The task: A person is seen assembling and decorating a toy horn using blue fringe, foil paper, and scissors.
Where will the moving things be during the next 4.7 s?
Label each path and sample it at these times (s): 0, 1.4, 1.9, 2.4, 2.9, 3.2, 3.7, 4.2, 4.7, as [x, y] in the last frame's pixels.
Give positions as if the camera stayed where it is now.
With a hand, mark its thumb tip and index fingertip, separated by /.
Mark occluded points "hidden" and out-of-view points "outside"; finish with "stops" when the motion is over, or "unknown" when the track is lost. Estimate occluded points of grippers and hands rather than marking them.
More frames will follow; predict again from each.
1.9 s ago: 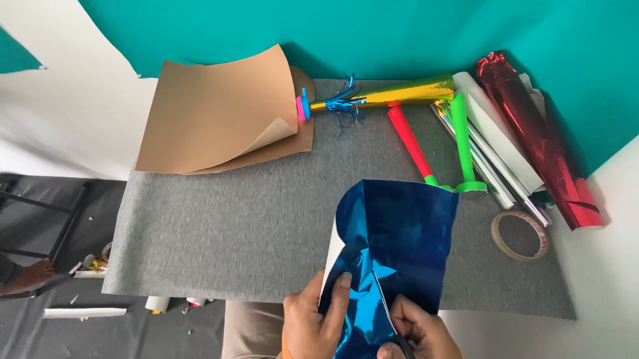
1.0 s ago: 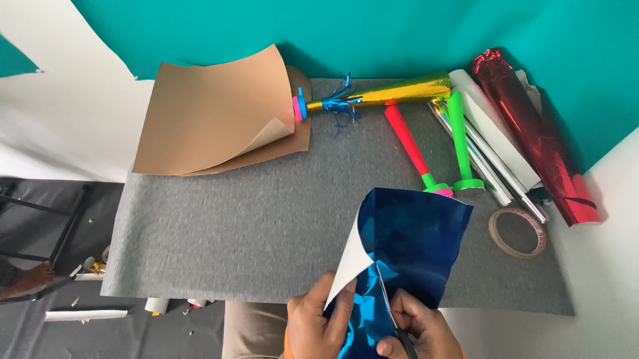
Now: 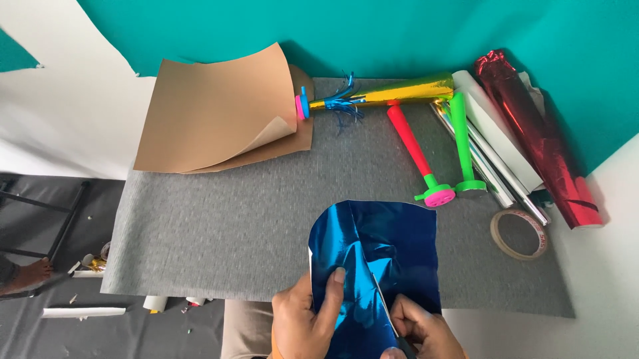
blue foil strip with white backing: [347, 299] [356, 304] [362, 318] [363, 318] [369, 323] [367, 323] [371, 326] [371, 332] [365, 334]
blue foil strip: [406, 269] [415, 264] [423, 276] [420, 273] [427, 276] [423, 273] [427, 273] [424, 271] [430, 284]
left hand: [340, 278]/[330, 300] [349, 283]/[339, 294] [358, 287]/[343, 306] [357, 284]/[343, 306] [363, 290]/[341, 312] [363, 288]/[352, 306] [369, 293]/[336, 317] [370, 301]/[357, 278] [358, 284]/[342, 310]

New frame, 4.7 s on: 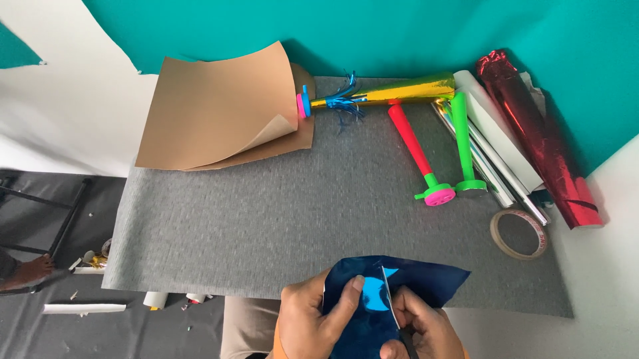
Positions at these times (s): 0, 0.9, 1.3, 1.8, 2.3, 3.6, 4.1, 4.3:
blue foil strip with white backing: [364, 331] [366, 332] [364, 330] [362, 323] [371, 268] [335, 193] [347, 157] [347, 156]
blue foil strip: [429, 282] [429, 277] [419, 270] [417, 257] [413, 267] [396, 206] stops
black-handled scissors: [399, 328] [401, 322] [400, 319] [400, 300] [405, 223] hidden [381, 178] [381, 178]
left hand: [358, 282]/[342, 307] [364, 287]/[341, 315] [364, 286]/[343, 314] [366, 276]/[337, 305] [377, 204]/[346, 219] [317, 140]/[313, 158] [328, 130]/[346, 144] [316, 116]/[340, 133]
right hand: [379, 341]/[395, 328] [380, 335]/[402, 324] [377, 330]/[407, 324] [381, 311]/[403, 306] [390, 228]/[401, 231] [356, 193]/[330, 191] [367, 161]/[371, 169] [363, 159]/[368, 169]

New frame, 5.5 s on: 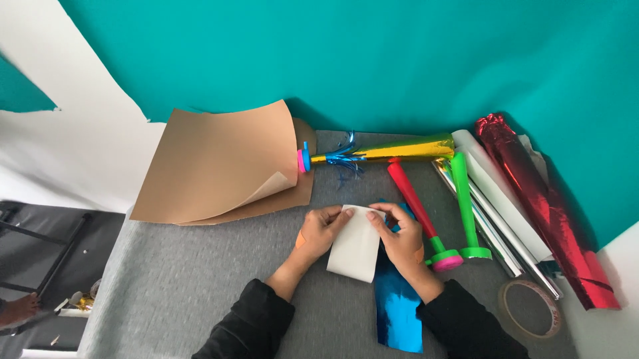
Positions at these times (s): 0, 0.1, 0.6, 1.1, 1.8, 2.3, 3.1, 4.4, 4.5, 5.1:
blue foil strip with white backing: [355, 243] [358, 246] [377, 210] [370, 208] [349, 214] [338, 223] [357, 217] [357, 203] [359, 199] [366, 195]
left hand: [352, 211]/[353, 222] [353, 215]/[354, 224] [357, 222]/[353, 222] [342, 201]/[338, 202] [326, 187]/[339, 182] [320, 193]/[344, 183] [360, 215]/[350, 226] [348, 215]/[346, 219] [356, 218]/[353, 219] [353, 221]/[354, 222]
right hand: [368, 212]/[371, 209] [368, 211]/[370, 210] [414, 195]/[412, 194] [391, 202]/[395, 198] [362, 238]/[356, 231] [354, 246]/[355, 222] [356, 230]/[362, 210] [358, 223]/[363, 218] [367, 219]/[367, 220] [372, 213]/[371, 219]

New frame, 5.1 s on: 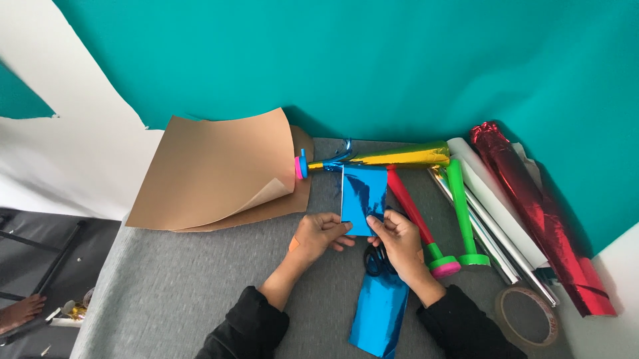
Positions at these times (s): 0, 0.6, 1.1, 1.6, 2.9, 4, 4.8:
blue foil strip with white backing: [363, 200] [381, 230] [383, 235] [384, 235] [386, 238] [360, 272] [365, 228]
left hand: [351, 227]/[352, 228] [359, 251]/[359, 250] [361, 253]/[363, 253] [363, 257]/[366, 256] [363, 261]/[365, 260] [353, 223]/[346, 240] [360, 244]/[356, 241]
right hand: [369, 219]/[368, 224] [389, 205]/[392, 206] [395, 203]/[398, 205] [398, 209]/[401, 209] [396, 204]/[397, 206] [363, 230]/[359, 230] [383, 215]/[385, 223]

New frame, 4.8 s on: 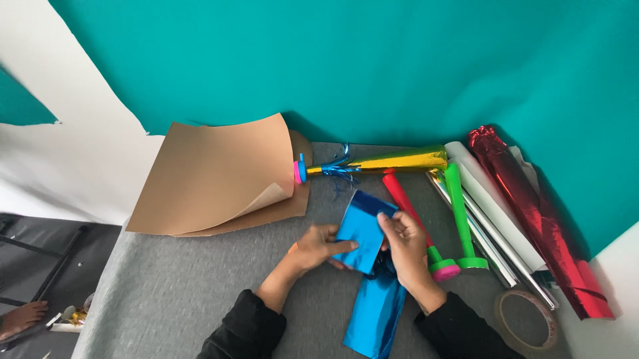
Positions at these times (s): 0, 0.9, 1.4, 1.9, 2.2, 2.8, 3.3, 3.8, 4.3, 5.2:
blue foil strip with white backing: [362, 231] [356, 212] [352, 213] [350, 217] [361, 212] [363, 209] [369, 228] [372, 225] [371, 221] [361, 231]
left hand: [358, 248]/[354, 244] [340, 215]/[340, 217] [335, 213]/[337, 216] [333, 213]/[341, 206] [330, 212]/[343, 203] [348, 228]/[349, 226] [354, 242]/[354, 240] [353, 240]/[352, 241] [346, 233]/[347, 234] [354, 229]/[357, 229]
right hand: [381, 218]/[382, 226] [359, 230]/[362, 240] [360, 230]/[364, 237] [384, 216]/[373, 207] [377, 219]/[399, 190] [392, 213]/[391, 209] [401, 210]/[398, 207] [405, 209]/[399, 205] [408, 208]/[405, 206] [360, 235]/[358, 230]

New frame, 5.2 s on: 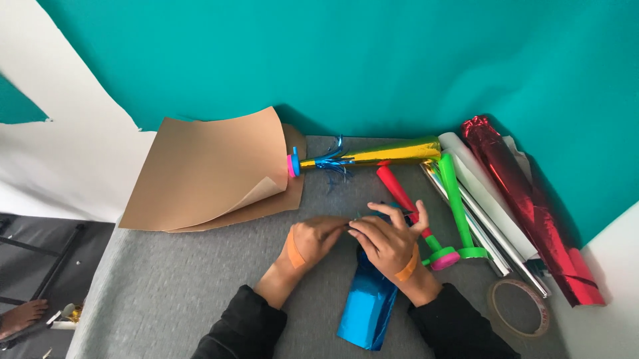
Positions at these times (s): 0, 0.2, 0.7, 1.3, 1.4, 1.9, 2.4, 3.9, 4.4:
blue foil strip with white backing: [353, 224] [353, 223] [360, 227] [367, 231] [361, 229] [359, 208] [360, 207] [359, 217] [350, 210]
left hand: [346, 223]/[349, 223] [351, 227]/[352, 218] [353, 231]/[352, 226] [346, 227]/[346, 210] [356, 238]/[355, 225] [327, 207]/[327, 205] [332, 213]/[333, 215] [320, 206]/[325, 210] [313, 200]/[318, 206]
right hand: [351, 228]/[350, 223] [351, 224]/[348, 225] [354, 226]/[346, 226] [380, 223]/[373, 221] [366, 228]/[361, 225] [382, 201]/[384, 197] [386, 197]/[387, 196] [395, 201]/[386, 214] [384, 206]/[380, 208]

